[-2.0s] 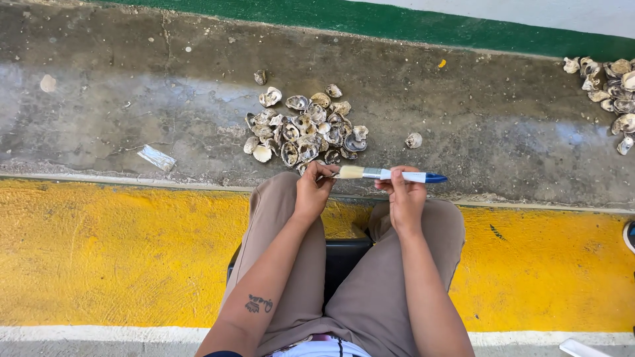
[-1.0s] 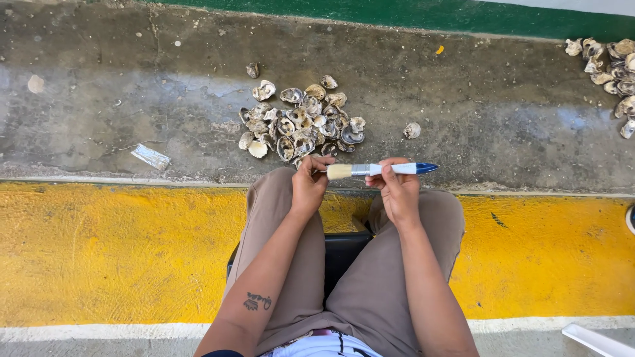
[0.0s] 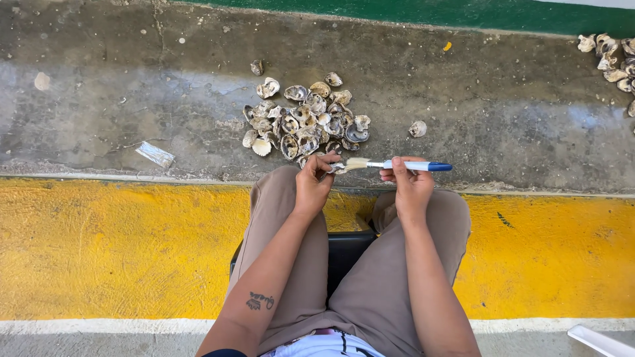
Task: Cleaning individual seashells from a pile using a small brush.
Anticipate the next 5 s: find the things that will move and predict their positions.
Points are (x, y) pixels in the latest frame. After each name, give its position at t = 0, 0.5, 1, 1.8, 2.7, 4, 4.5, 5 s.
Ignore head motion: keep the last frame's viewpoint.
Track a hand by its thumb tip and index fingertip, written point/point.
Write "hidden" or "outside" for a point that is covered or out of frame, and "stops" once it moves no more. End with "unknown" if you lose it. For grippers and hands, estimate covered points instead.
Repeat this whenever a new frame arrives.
white and blue paintbrush: (395, 165) (392, 164) (389, 166) (382, 163) (437, 141) (403, 168) (396, 163) (390, 165)
small gray and white oyster shell: (335, 167) (332, 167) (331, 166) hidden (329, 148) stops
round whitish seashell: (418, 129) (418, 129) (418, 129) (418, 129) (410, 129) (322, 162) (336, 160) (339, 165)
left hand: (331, 173)/(327, 170) (331, 173)/(322, 169) (334, 171)/(324, 168) (316, 159)/(322, 152) (316, 159)/(319, 152) (324, 166)/(327, 149) (338, 170)/(333, 147) (327, 159)/(339, 150)
right hand: (395, 160)/(396, 161) (391, 164)/(392, 160) (387, 167)/(388, 162) (384, 169)/(383, 161) (409, 136)/(423, 121) (395, 151)/(390, 140) (397, 160)/(389, 153) (386, 161)/(382, 156)

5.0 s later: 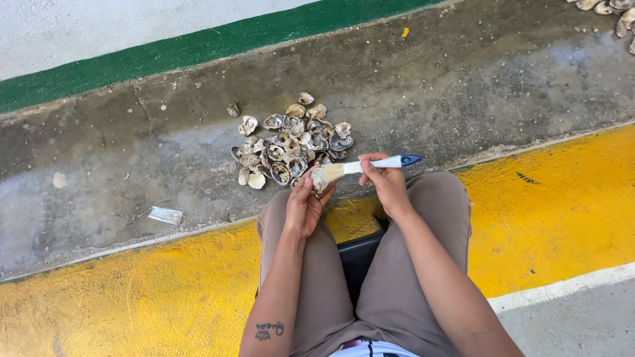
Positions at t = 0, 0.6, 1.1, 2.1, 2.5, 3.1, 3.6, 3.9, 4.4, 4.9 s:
white and blue paintbrush: (369, 166) (380, 158) (381, 159) (372, 169) (365, 176) (362, 175) (358, 181) (364, 179) stops
round whitish seashell: (317, 180) (328, 187) (328, 186) (321, 186) (317, 191) (315, 189) (317, 185) stops
left hand: (307, 177)/(318, 165) (323, 187)/(328, 173) (335, 198)/(326, 178) (331, 191)/(320, 190) (328, 194)/(318, 190) stops
right hand: (363, 163)/(359, 160) (374, 153)/(368, 151) (374, 155)/(368, 152) (364, 164)/(361, 165) (359, 174)/(355, 173) (354, 173)/(352, 172) (348, 183)/(348, 177) (352, 181)/(352, 170) (351, 183)/(349, 172) (357, 183)/(353, 174)

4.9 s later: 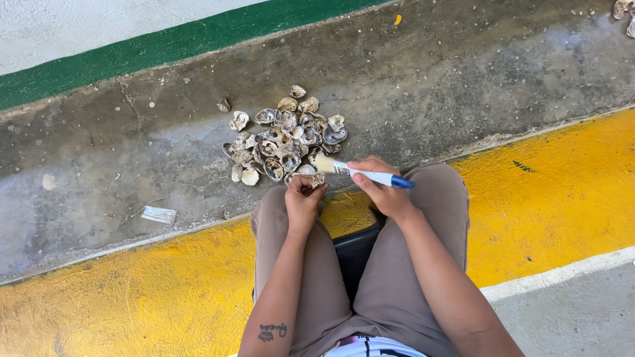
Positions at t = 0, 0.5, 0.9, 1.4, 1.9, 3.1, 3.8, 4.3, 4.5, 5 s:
white and blue paintbrush: (363, 174) (361, 172) (360, 171) (363, 174) (365, 168) (365, 168) (371, 175) (380, 168) (370, 180) (381, 168)
right hand: (355, 178)/(350, 168) (353, 177)/(348, 167) (351, 177)/(347, 165) (353, 176)/(348, 167) (357, 171)/(353, 163) (360, 165)/(355, 163) (341, 180)/(341, 171) (350, 169)/(352, 163) (339, 182)/(338, 174) (349, 170)/(349, 162)

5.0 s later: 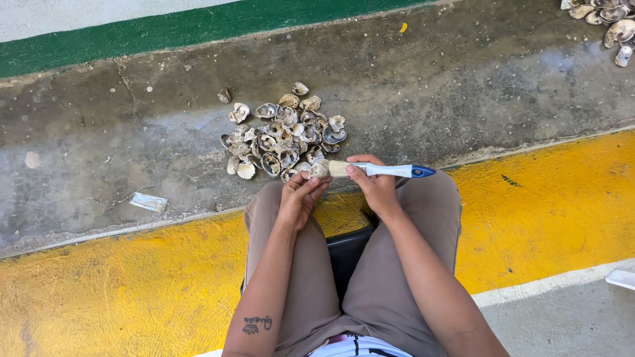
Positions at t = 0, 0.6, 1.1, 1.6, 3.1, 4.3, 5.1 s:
white and blue paintbrush: (381, 170) (378, 174) (380, 173) (387, 167) (381, 175) (363, 183) (372, 176)
left hand: (316, 178)/(315, 176) (308, 173)/(315, 175) (307, 173)/(316, 173) (310, 176)/(318, 173) (327, 185)/(323, 164) (328, 188)/(317, 168) (324, 186)/(316, 164)
right hand: (350, 169)/(350, 161) (345, 172)/(346, 162) (348, 168)/(350, 159) (357, 163)/(357, 155) (354, 166)/(351, 160) (337, 176)/(340, 167) (344, 167)/(346, 160)

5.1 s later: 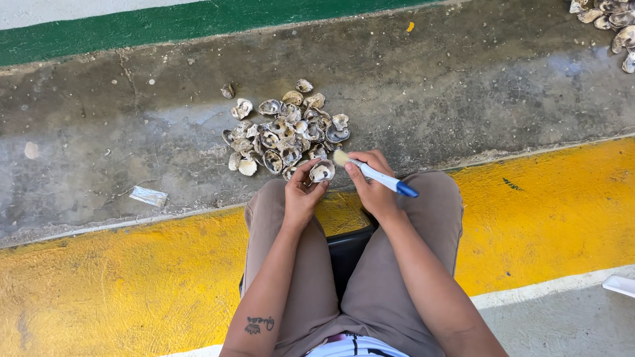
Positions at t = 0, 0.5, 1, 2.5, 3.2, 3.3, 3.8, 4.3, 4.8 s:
white and blue paintbrush: (375, 175) (368, 174) (360, 178) (364, 181) (373, 178) (369, 178) (373, 179) (365, 179) (361, 181)
right hand: (347, 165)/(349, 158) (343, 168)/(346, 159) (336, 176)/(335, 168) (339, 171)/(343, 161) (346, 168)/(349, 160) (342, 172)/(343, 165) (346, 168)/(349, 160) (341, 170)/(344, 160) (337, 173)/(338, 163)

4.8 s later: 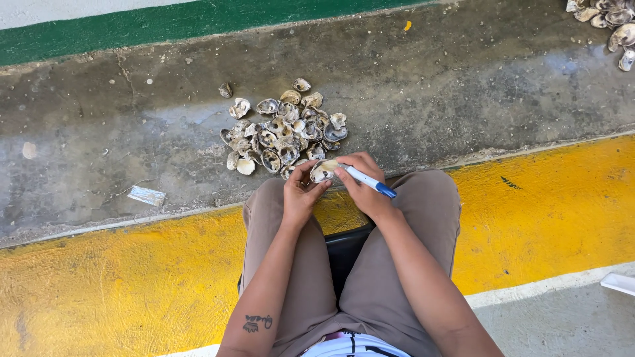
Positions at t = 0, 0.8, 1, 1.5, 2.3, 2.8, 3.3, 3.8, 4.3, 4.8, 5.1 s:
white and blue paintbrush: (361, 178) (370, 179) (368, 178) (377, 176) (374, 177) (374, 178) (380, 176) (373, 175) (375, 171) (377, 175) (373, 177)
round whitish seashell: (321, 173) (326, 172) (326, 169) (333, 178) (335, 181) (335, 180) (340, 185) (337, 181) (336, 179) (328, 174) (334, 180)
left hand: (328, 183)/(318, 163) (328, 182)/(316, 165) (325, 179)/(321, 158) (326, 179)/(330, 162) (327, 178)/(332, 165) (325, 178)/(330, 164) (332, 184)/(336, 170) (328, 180)/(330, 167) (328, 180)/(331, 165) (321, 176)/(321, 162) (328, 181)/(328, 167)
right hand: (336, 171)/(338, 161) (345, 169)/(346, 158) (342, 174)/(340, 166) (349, 171)/(347, 165) (345, 175)/(345, 172) (344, 176)/(345, 173) (351, 166)/(354, 161) (345, 173)/(350, 163) (350, 170)/(351, 169) (348, 175)/(348, 171) (344, 173)/(346, 160)

